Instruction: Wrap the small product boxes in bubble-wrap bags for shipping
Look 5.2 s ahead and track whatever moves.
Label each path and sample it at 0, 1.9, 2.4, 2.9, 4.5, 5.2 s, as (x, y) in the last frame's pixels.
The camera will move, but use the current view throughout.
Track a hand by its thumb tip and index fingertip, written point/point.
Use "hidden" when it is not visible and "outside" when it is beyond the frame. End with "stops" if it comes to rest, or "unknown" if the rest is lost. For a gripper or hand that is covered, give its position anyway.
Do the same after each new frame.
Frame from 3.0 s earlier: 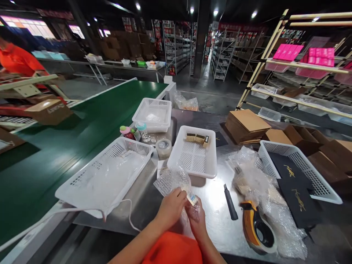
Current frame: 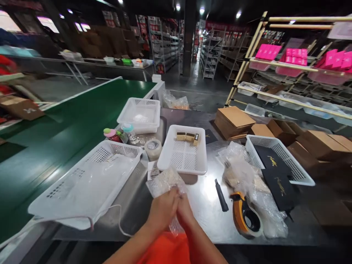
small gold box in bubble wrap: (172, 183) (227, 152) hidden hidden (260, 184) (260, 184)
clear bubble-wrap bag: (167, 188) (227, 150) hidden hidden (259, 183) (259, 183)
small shiny gold box: (196, 139) (196, 139) (197, 137) (211, 154) (183, 188) (178, 188)
clear bubble-wrap bag: hidden (99, 171) (102, 155) (98, 151) (160, 188) (172, 200)
left hand: (172, 198)/(177, 192) (98, 172)/(98, 175) (94, 154)/(96, 157) (80, 146)/(81, 151) (142, 178)/(146, 173) (168, 197)/(165, 200)
right hand: (169, 191)/(169, 190) (218, 150)/(219, 149) (190, 139)/(191, 138) (207, 154)/(209, 153) (182, 184)/(184, 190) (175, 189)/(172, 192)

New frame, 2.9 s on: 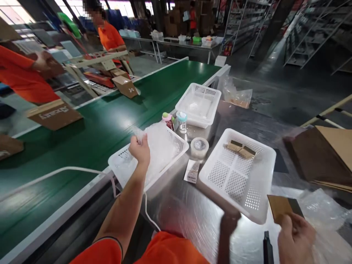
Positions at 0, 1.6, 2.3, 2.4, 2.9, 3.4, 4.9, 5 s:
small shiny gold box: (285, 210) (232, 257) (222, 245) (222, 242) outside outside outside outside
clear bubble-wrap bag: (154, 143) (205, 251) outside (208, 260) (218, 258) (237, 256) (236, 259) (228, 252)
left hand: (143, 134)/(142, 140) (188, 225)/(193, 213) (207, 252)/(202, 256) (202, 239)/(196, 245) (208, 232)/(199, 241) (233, 249)/(228, 258) outside outside
right hand: (283, 214)/(285, 213) outside (225, 263)/(214, 251) (223, 256)/(216, 246) outside outside outside outside

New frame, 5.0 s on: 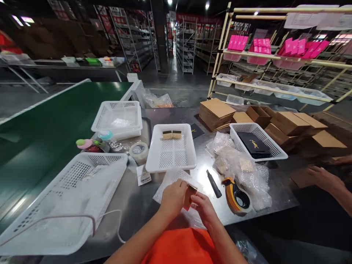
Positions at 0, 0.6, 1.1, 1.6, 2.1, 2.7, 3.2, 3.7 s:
small shiny gold box: (190, 196) (168, 188) (165, 183) (152, 186) (159, 190) (158, 186) (174, 186) (184, 183)
clear bubble-wrap bag: (174, 185) (162, 187) (153, 189) (155, 187) (160, 189) (157, 187) (174, 190) (185, 186)
clear bubble-wrap bag: hidden hidden hidden hidden hidden hidden (89, 177) (57, 150)
left hand: (184, 188)/(186, 189) (183, 194)/(185, 196) (176, 190)/(178, 190) (172, 188)/(173, 194) (151, 184)/(149, 192) (175, 205)/(180, 204) (118, 159)/(110, 158) (32, 157)/(54, 152)

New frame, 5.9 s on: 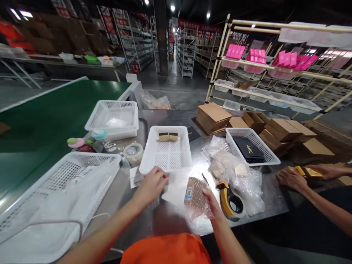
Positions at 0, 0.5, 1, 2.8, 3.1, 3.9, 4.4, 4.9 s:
small shiny gold box: (197, 197) (192, 207) (194, 199) (172, 180) (171, 192) (166, 190) (232, 143) hidden
clear bubble-wrap bag: (197, 200) (192, 211) (195, 201) (172, 181) (171, 192) (166, 190) (232, 143) hidden
clear bubble-wrap bag: (178, 187) (180, 195) (175, 195) (169, 181) (171, 188) (163, 190) (231, 140) hidden
left hand: (166, 179)/(167, 180) (176, 188)/(174, 193) (169, 183)/(169, 186) (173, 203)/(178, 200) (166, 193)/(171, 190) (174, 218)/(180, 215) (150, 200)/(156, 199) (101, 165)/(102, 163)
right hand: (202, 189)/(195, 187) (198, 199)/(192, 200) (189, 205)/(197, 191) unknown

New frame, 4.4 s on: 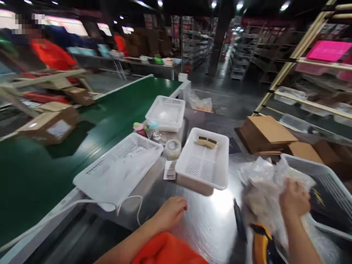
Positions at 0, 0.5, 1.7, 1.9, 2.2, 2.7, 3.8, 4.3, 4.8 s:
small shiny gold box: (295, 185) hidden (294, 219) stops
clear bubble-wrap bag: (295, 185) hidden (294, 219) stops
clear bubble-wrap bag: (295, 180) hidden (293, 218) stops
clear bubble-wrap bag: hidden (127, 161) (172, 186) (175, 178) (195, 204) (198, 199) (170, 169) (190, 174) (193, 181)
small shiny gold box: (211, 144) (211, 144) (211, 144) (211, 144) (211, 144) (211, 144) (211, 145) (222, 179) (196, 211)
left hand: (180, 210)/(185, 212) (149, 155)/(150, 153) (156, 169)/(154, 167) (156, 172)/(149, 169) (177, 184)/(176, 181) (195, 186)/(194, 190) (169, 163)/(166, 160) (181, 168)/(179, 162) (187, 185)/(185, 177)
right hand: (285, 185)/(281, 176) (245, 171)/(245, 168) (186, 193)/(184, 190) (193, 191)/(191, 190) (201, 191)/(194, 195) (193, 191)/(189, 197) (214, 144)/(214, 144) (225, 179)/(224, 179) (199, 212)/(197, 203)

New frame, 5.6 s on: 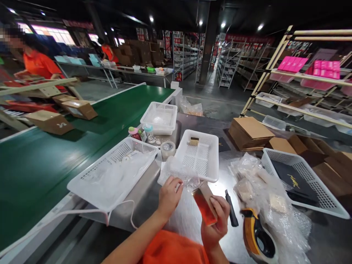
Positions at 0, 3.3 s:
clear bubble-wrap bag: (179, 175) (189, 190)
small shiny gold box: (206, 203) (191, 182)
left hand: (181, 182)/(183, 186) (164, 172)/(162, 171)
right hand: (205, 203)/(209, 196) (192, 186)/(193, 184)

